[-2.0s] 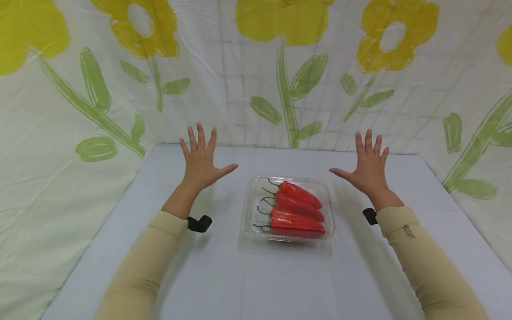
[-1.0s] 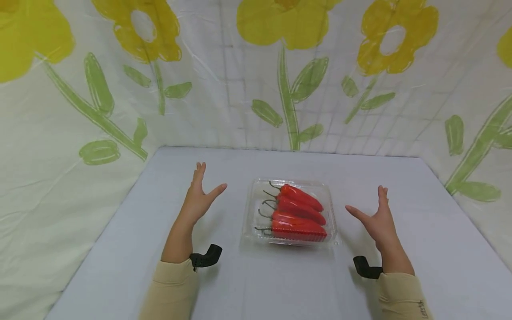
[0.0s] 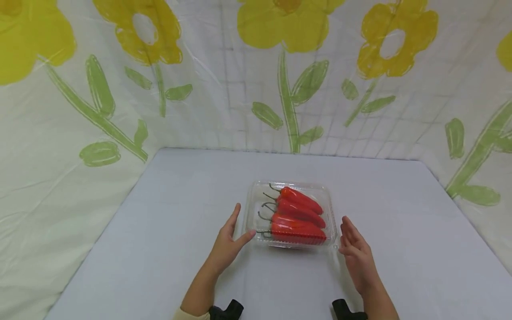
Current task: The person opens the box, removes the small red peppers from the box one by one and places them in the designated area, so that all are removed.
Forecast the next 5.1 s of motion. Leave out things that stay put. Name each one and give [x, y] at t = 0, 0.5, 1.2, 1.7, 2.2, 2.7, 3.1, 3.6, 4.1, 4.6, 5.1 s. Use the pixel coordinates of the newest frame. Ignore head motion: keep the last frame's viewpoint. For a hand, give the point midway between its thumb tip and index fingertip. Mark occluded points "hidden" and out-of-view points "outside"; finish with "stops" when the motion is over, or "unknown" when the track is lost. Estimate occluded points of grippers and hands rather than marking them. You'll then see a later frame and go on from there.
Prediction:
clear plastic clamshell box: [290, 214] [290, 214] [290, 214] [290, 214] [290, 214] [289, 213] [290, 213] [287, 212] [288, 207] [288, 198] [288, 195]
left hand: [244, 217] [249, 226] [244, 228] [244, 226] [244, 226] [243, 225] [246, 225] [240, 220] [241, 195] [242, 179] [243, 179]
right hand: [338, 229] [334, 233] [335, 231] [335, 230] [336, 230] [329, 230] [328, 230] [327, 226] [335, 201] [333, 184] [330, 177]

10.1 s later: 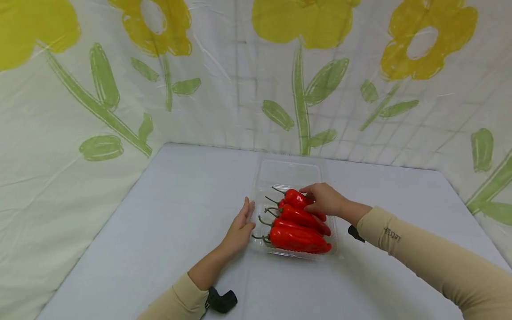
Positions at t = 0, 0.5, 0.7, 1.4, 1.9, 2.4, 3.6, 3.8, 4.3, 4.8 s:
small red pepper: [302, 201] [302, 201] [302, 201] [301, 197] [310, 191] [325, 181] [354, 174] [355, 172] [352, 174] [347, 178]
right hand: [298, 202] [296, 201] [295, 201] [295, 194] [305, 188] [321, 175] [352, 163] [354, 163] [352, 167] [348, 171]

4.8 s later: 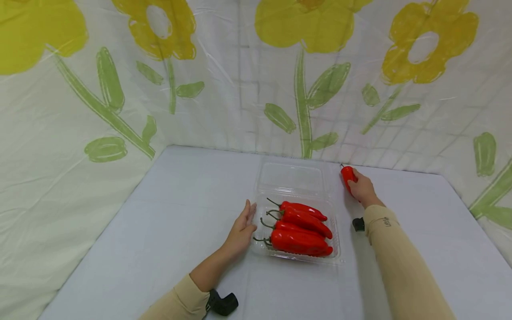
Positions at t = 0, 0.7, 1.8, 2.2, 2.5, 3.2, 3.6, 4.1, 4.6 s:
right hand: [350, 174] [345, 175] [349, 167] [346, 166] [337, 171] [327, 171] [314, 189] [302, 211] [296, 211]

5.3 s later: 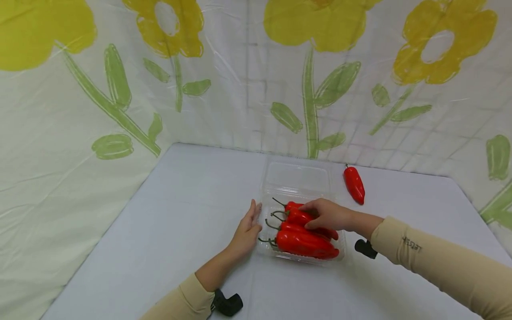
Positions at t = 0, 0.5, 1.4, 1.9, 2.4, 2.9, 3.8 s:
small red pepper: [309, 221] [309, 220] [309, 219] [315, 212] [325, 205] [342, 196] [367, 189]
right hand: [298, 221] [297, 220] [293, 214] [301, 208] [312, 200] [333, 188] [360, 177]

